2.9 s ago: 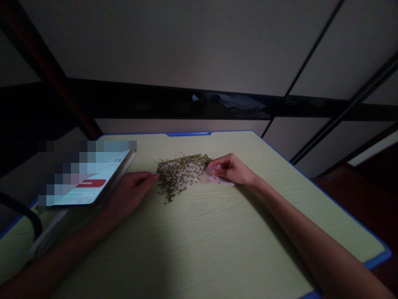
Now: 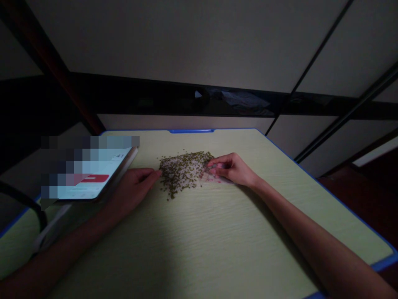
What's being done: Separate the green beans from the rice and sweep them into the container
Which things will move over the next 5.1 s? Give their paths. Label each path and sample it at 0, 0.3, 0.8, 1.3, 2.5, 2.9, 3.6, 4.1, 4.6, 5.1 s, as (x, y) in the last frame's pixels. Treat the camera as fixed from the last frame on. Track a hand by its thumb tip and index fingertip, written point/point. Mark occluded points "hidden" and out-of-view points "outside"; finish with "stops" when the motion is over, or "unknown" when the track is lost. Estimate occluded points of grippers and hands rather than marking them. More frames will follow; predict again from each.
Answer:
clear pink plastic protractor: (213, 175) (215, 178) (215, 185) (215, 180) (214, 178) (213, 180) (212, 180) (214, 177) stops
right hand: (209, 172)/(205, 170) (210, 176)/(205, 173) (212, 184)/(206, 181) (212, 179)/(207, 176) (211, 175)/(207, 174) (210, 177)/(205, 175) (209, 177)/(204, 174) (211, 174)/(207, 170) (210, 172)/(206, 169) (209, 170)/(206, 168)

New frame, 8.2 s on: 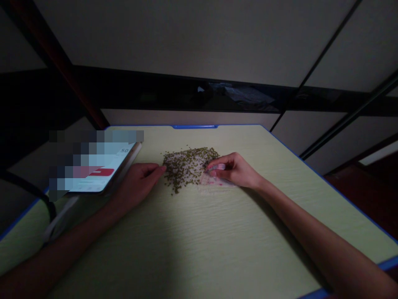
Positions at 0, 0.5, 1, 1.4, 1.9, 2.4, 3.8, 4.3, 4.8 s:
clear pink plastic protractor: (214, 177) (213, 178) (211, 177) (209, 178) (207, 178) (206, 179) (201, 195) (215, 223) (218, 183)
small batch of white rice grains: (210, 191) (210, 191) (210, 191) (210, 191) (210, 191) (210, 191) (205, 204) (223, 227) (224, 226)
right hand: (210, 174)/(204, 172) (208, 176)/(202, 174) (205, 174)/(200, 171) (205, 176)/(199, 173) (202, 174)/(196, 171) (202, 177)/(197, 175) (197, 192)/(190, 191) (212, 221)/(205, 224) (213, 185)/(207, 182)

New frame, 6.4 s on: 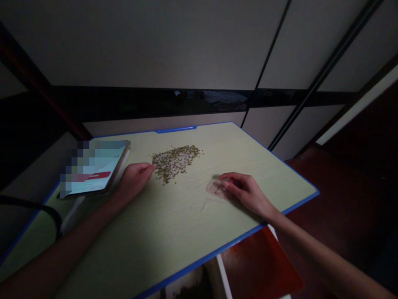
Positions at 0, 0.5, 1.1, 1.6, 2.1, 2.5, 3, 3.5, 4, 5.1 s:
clear pink plastic protractor: (219, 189) (234, 209) (207, 174) (190, 198) (217, 209) (234, 211) (237, 183) (245, 205) (255, 213) (246, 216)
small batch of white rice grains: (205, 203) (205, 203) (205, 203) (205, 203) (223, 219) (239, 221) (240, 215) (240, 221) (255, 228) (252, 228)
right hand: (223, 182)/(218, 180) (233, 196)/(233, 188) (205, 167)/(202, 170) (186, 192)/(182, 191) (212, 204)/(205, 202) (228, 203)/(223, 201) (236, 177)/(235, 176) (244, 197)/(238, 195) (253, 204)/(248, 202) (243, 208)/(238, 206)

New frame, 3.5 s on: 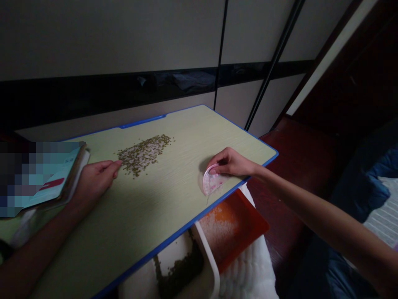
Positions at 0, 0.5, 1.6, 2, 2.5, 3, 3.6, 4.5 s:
clear pink plastic protractor: (212, 181) (221, 186) (213, 190) (214, 190) (215, 190) (215, 186) (205, 161) (177, 132)
small batch of white rice grains: (211, 195) (223, 198) (220, 199) (220, 199) (220, 202) (218, 229) hidden hidden
right hand: (210, 174)/(206, 174) (218, 178)/(215, 177) (209, 183)/(206, 183) (211, 182)/(208, 183) (213, 182)/(209, 182) (214, 178)/(212, 177) (204, 152)/(207, 153) (175, 131)/(179, 130)

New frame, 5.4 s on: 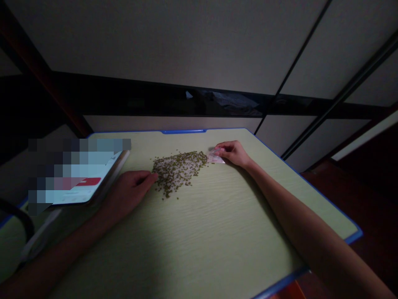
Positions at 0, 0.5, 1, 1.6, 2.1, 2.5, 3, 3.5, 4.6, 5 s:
clear pink plastic protractor: (216, 156) (217, 158) (218, 159) (216, 166) (218, 165) (220, 163) (217, 163) (216, 163) (212, 164) (211, 167)
right hand: (214, 153)/(214, 152) (216, 156)/(215, 154) (217, 158)/(216, 155) (216, 162)/(217, 161) (218, 161)/(221, 162) (221, 159)/(222, 159) (218, 160)/(219, 159) (216, 159)/(217, 159) (211, 160)/(212, 159) (209, 162)/(211, 162)

